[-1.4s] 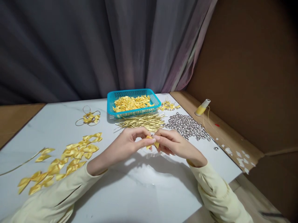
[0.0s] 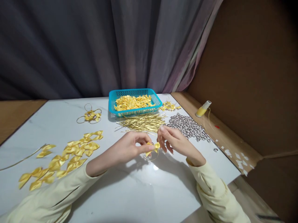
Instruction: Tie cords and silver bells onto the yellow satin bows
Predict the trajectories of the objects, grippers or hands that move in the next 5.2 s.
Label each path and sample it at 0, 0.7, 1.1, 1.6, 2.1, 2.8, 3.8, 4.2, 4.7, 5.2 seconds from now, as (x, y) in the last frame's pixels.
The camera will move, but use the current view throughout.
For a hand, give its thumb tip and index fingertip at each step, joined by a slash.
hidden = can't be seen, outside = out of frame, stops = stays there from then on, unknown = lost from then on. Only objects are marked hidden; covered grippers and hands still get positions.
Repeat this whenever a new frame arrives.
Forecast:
yellow satin bow with silver bell and gold cord: (153, 147) (153, 148) (154, 152) (155, 155) (155, 155) (157, 160) (159, 161) (161, 159) (163, 162) (162, 157)
left hand: (156, 146)/(154, 152) (157, 146)/(154, 152) (158, 151)/(153, 157) (158, 154)/(154, 159) (159, 154)/(155, 160) (159, 159)/(154, 164) (160, 161)/(158, 166) (161, 162)/(159, 164) (163, 157)/(162, 164) (162, 153)/(162, 155)
right hand: (159, 130)/(161, 142) (163, 126)/(170, 135) (164, 124)/(172, 132) (164, 125)/(173, 132) (165, 123)/(173, 132) (161, 127)/(167, 134) (165, 126)/(171, 135) (165, 126)/(171, 136) (167, 124)/(172, 135) (168, 124)/(172, 135)

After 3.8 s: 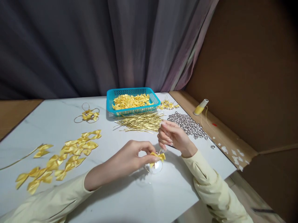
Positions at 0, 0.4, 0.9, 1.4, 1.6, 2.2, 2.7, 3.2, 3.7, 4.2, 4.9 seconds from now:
yellow satin bow with silver bell and gold cord: (157, 158) (159, 156) (161, 159) (160, 154) (160, 153) (160, 153) (158, 151) (158, 151) (159, 155) (157, 164) (153, 150)
black thread snips: (170, 143) (170, 143) (170, 143) (170, 143) (170, 143) (170, 143) (170, 143) (170, 143) (170, 143) (170, 143) (163, 138)
left hand: (158, 158)/(156, 163) (159, 158)/(157, 161) (161, 154)/(160, 161) (160, 150)/(160, 152) (160, 150)/(160, 149) (160, 150)/(157, 151) (158, 151)/(161, 148) (158, 152)/(161, 147) (161, 149)/(158, 154) (164, 159)/(160, 164) (157, 142)/(154, 147)
right hand: (163, 124)/(168, 133) (163, 124)/(168, 133) (164, 122)/(169, 132) (165, 121)/(169, 133) (166, 120)/(170, 132) (164, 123)/(167, 135) (167, 123)/(169, 135) (167, 123)/(170, 136) (168, 121)/(167, 134) (154, 126)/(154, 135) (170, 145)/(167, 144)

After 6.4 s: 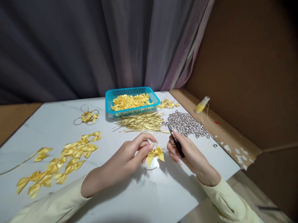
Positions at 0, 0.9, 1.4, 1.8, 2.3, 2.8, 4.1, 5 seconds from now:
yellow satin bow with silver bell and gold cord: (155, 155) (151, 163) (153, 164) (153, 166) (153, 165) (150, 164) (151, 161) (137, 163)
black thread snips: (176, 141) (163, 143) (170, 145) (166, 148) (165, 147) (163, 149) (169, 143) (148, 145)
left hand: (153, 146)/(156, 145) (155, 151)/(153, 157) (154, 157)/(154, 161) (154, 160)/(156, 163) (156, 159)/(156, 161) (153, 161)/(153, 160) (155, 159)/(154, 156) (140, 157)/(142, 160)
right hand: (173, 130)/(174, 145) (159, 162)/(157, 155) (161, 163)/(162, 164) (162, 163)/(166, 162) (159, 161)/(162, 163) (157, 162)/(160, 165) (160, 156)/(163, 158) (143, 153)/(149, 155)

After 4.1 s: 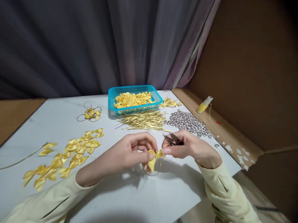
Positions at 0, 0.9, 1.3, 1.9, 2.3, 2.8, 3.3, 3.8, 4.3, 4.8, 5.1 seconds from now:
yellow satin bow with silver bell and gold cord: (155, 157) (140, 160) (144, 159) (147, 154) (147, 156) (146, 150) (145, 145) (145, 145) (145, 147) (146, 148) (146, 156)
black thread snips: (174, 140) (149, 142) (153, 136) (162, 129) (160, 130) (160, 132) (155, 136) (154, 140) (154, 140) (154, 139) (153, 142)
left hand: (159, 155)/(158, 153) (143, 154)/(145, 157) (149, 157)/(148, 160) (150, 153)/(149, 157) (150, 152)/(149, 158) (149, 143)/(150, 147) (146, 139)/(148, 142) (145, 139)/(147, 142) (146, 140)/(148, 144) (147, 139)/(149, 143) (147, 139)/(149, 141)
right hand: (164, 153)/(166, 155) (146, 150)/(151, 152) (148, 144)/(151, 147) (153, 137)/(155, 139) (151, 137)/(153, 140) (155, 136)/(158, 142) (154, 134)/(164, 145) (151, 142)/(155, 146) (148, 145)/(150, 148) (147, 144)/(148, 148) (148, 144)/(151, 149)

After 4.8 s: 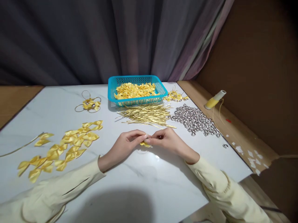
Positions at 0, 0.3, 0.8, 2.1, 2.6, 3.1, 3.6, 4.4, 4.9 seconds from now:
yellow satin bow with silver bell and gold cord: (146, 144) (146, 153) (146, 153) (145, 144) (146, 141) (144, 136) (146, 139) (146, 141) (143, 141)
black thread snips: (156, 138) (154, 140) (172, 123) (176, 132) stops
left hand: (147, 136)/(149, 140) (147, 135)/(149, 137) (139, 142)/(127, 152) (145, 135)/(147, 153) (145, 144)/(143, 146) (144, 138)/(141, 140) (145, 141)/(146, 138) (147, 137)/(144, 145) (147, 136)/(150, 139)
right hand: (147, 141)/(148, 144) (147, 141)/(151, 146) (170, 124)/(175, 126) (144, 146)/(147, 147) (149, 144)/(149, 138) (154, 138)/(150, 130) (148, 144)/(148, 138) (148, 142)/(149, 141) (151, 138)/(150, 134)

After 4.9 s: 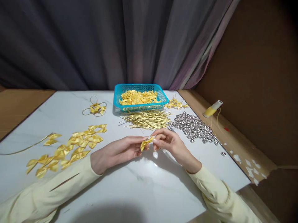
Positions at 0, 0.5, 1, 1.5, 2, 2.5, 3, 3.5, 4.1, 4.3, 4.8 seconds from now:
yellow satin bow with silver bell and gold cord: (147, 143) (146, 143) (146, 143) (148, 142) (150, 143) (149, 142) (150, 145) (150, 160) (151, 156) (150, 153) (147, 154)
left hand: (150, 139)/(153, 142) (153, 141)/(151, 147) (150, 141)/(150, 150) (149, 138)/(144, 151) (149, 139)/(148, 154) (148, 137)/(147, 152) (146, 146)/(143, 155) (147, 156)/(144, 165) (146, 154)/(145, 165) (146, 152)/(147, 156) (150, 161)/(143, 158)
right hand: (154, 141)/(153, 137) (154, 146)/(156, 142) (154, 148)/(151, 148) (154, 146)/(151, 145) (151, 145)/(155, 145) (155, 143)/(153, 143) (153, 145)/(153, 149) (151, 160)/(153, 161) (151, 158)/(152, 139) (152, 155)/(153, 138) (156, 156)/(146, 142)

